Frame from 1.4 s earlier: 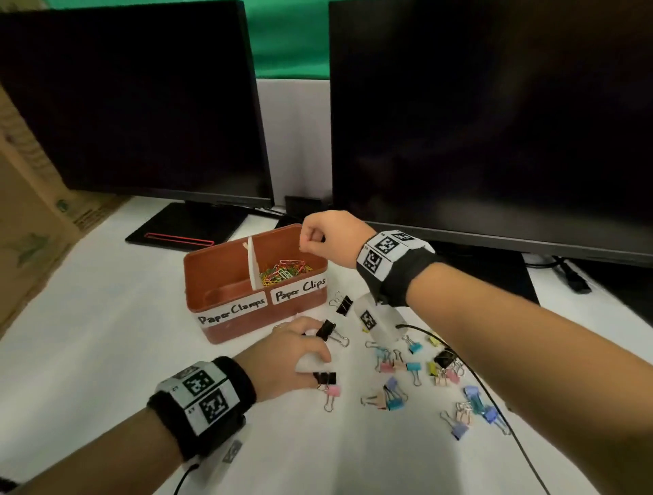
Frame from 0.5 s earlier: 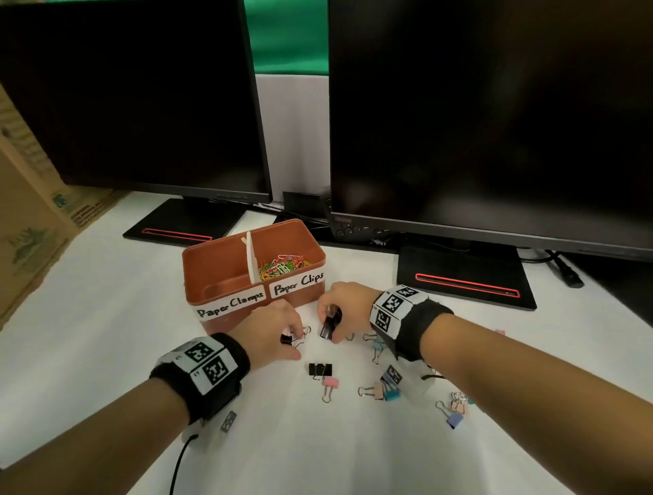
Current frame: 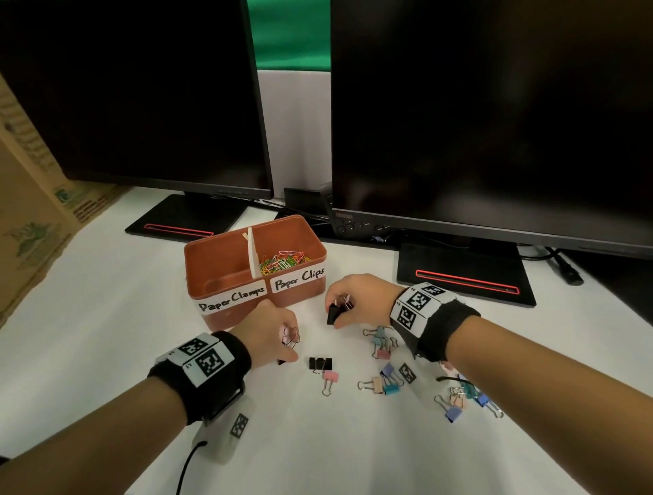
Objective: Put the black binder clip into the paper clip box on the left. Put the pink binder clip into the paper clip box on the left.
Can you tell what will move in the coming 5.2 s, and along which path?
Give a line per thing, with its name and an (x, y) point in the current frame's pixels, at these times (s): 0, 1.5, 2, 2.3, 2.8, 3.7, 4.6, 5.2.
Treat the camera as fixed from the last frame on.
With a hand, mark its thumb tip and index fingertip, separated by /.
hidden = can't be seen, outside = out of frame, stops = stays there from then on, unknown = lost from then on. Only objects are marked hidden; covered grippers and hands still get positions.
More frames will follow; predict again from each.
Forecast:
black and pink binder clips: (324, 369) (332, 366) (330, 361) (326, 359) (210, 249) hidden hidden hidden
black binder clip: hidden (373, 310) (379, 313) (379, 311) (260, 236) hidden hidden hidden
pink binder clip: hidden hidden hidden hidden hidden hidden (378, 336) (333, 284)
left hand: (296, 357)/(297, 342) (336, 389)/(349, 367) (333, 368)/(341, 359) (332, 365)/(337, 363) (226, 259)/(224, 246) (374, 350)/(383, 294) (355, 338)/(355, 330) (283, 281)/(285, 274)
right hand: (333, 322)/(325, 308) (370, 345)/(353, 306) (371, 334)/(364, 320) (370, 330)/(367, 327) (246, 246)/(250, 249) (406, 368)/(383, 326) (391, 345)/(386, 337) (342, 284)/(341, 281)

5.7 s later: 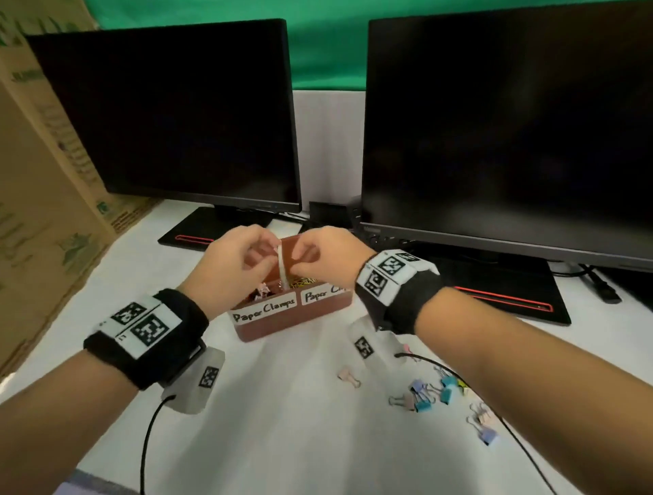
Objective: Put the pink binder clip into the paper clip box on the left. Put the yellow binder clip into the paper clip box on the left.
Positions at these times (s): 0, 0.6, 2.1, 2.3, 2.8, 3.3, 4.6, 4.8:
yellow binder clips: hidden (452, 354) (442, 352) (440, 349) (282, 252) hidden hidden hidden
light blue binder clip: (417, 386) (417, 386) (394, 364) (380, 351) (250, 262) hidden hidden hidden
black and yellow binder clips: hidden hidden (444, 365) (444, 365) (444, 365) (444, 365) (409, 342) (377, 299)
teal binder clips: hidden hidden hidden (412, 382) (412, 382) (412, 382) (378, 357) (340, 327)
left hand: (275, 255)/(283, 242) (354, 379)/(355, 370) (398, 368)/(399, 359) (386, 359)/(388, 349) (254, 271)/(256, 257) (354, 310)/(356, 279) (391, 364)/(391, 359) (361, 322)/(360, 315)
right hand: (290, 269)/(292, 260) (464, 401)/(440, 342) (437, 378)/(433, 359) (432, 372)/(428, 360) (270, 267)/(270, 257) (388, 299)/(390, 280) (423, 362)/(409, 340) (387, 318)/(375, 295)

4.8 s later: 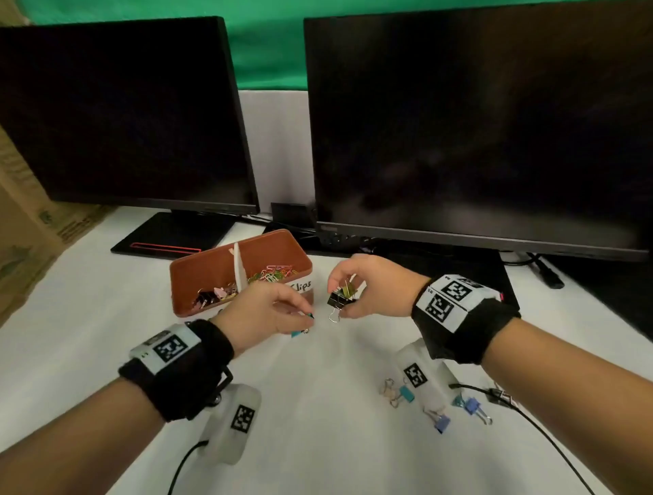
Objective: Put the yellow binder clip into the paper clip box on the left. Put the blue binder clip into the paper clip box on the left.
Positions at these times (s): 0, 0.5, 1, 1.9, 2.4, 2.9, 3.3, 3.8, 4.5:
teal binder clips: (301, 328) (215, 288) (215, 288) (215, 288) (215, 288) (215, 288) hidden hidden hidden
bunch of black and yellow binder clips: (500, 396) (500, 396) (500, 396) (485, 389) (457, 367) (460, 367) (345, 285) hidden hidden
peach binder clips: hidden hidden (431, 403) (431, 403) (427, 399) (411, 383) (282, 285) hidden hidden
lavender binder clip: (442, 424) (442, 424) (442, 424) (442, 424) (442, 424) (424, 400) (390, 401) (390, 401) hidden
left hand: (313, 321)/(313, 314) (188, 237)/(204, 236) (411, 405)/(427, 345) (405, 380)/(420, 375) (436, 409)/(457, 389) (413, 392)/(422, 383) (289, 297)/(292, 281) (193, 256)/(206, 231) (404, 407)/(418, 363)
right hand: (339, 315)/(327, 293) (206, 272)/(208, 251) (475, 378)/(460, 314) (466, 380)/(462, 370) (449, 370)/(429, 350) (446, 363)/(437, 357) (327, 281)/(320, 273) (221, 254)/(220, 247) (483, 357)/(464, 337)

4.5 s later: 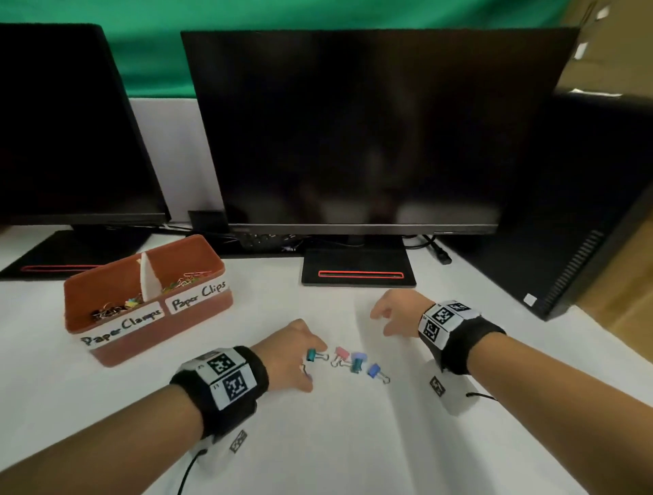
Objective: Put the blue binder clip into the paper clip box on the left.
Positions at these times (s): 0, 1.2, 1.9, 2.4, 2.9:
teal binder clip: (312, 355) (309, 355) (316, 347) (335, 346) (246, 310)
blue binder clip: (374, 371) (378, 357) (376, 363) hidden hidden
bunch of blue, teal and pink binder clips: (354, 360) (354, 360) (364, 353) (372, 348) (308, 317)
left hand: (316, 383)/(329, 343) (315, 364)/(320, 353) (320, 345)/(335, 339) (338, 348)/(344, 342) (262, 326)/(263, 318)
right hand: (385, 329)/(372, 314) (369, 362)/(362, 350) (368, 371)/(356, 352) (373, 369)/(367, 360) (304, 335)/(299, 330)

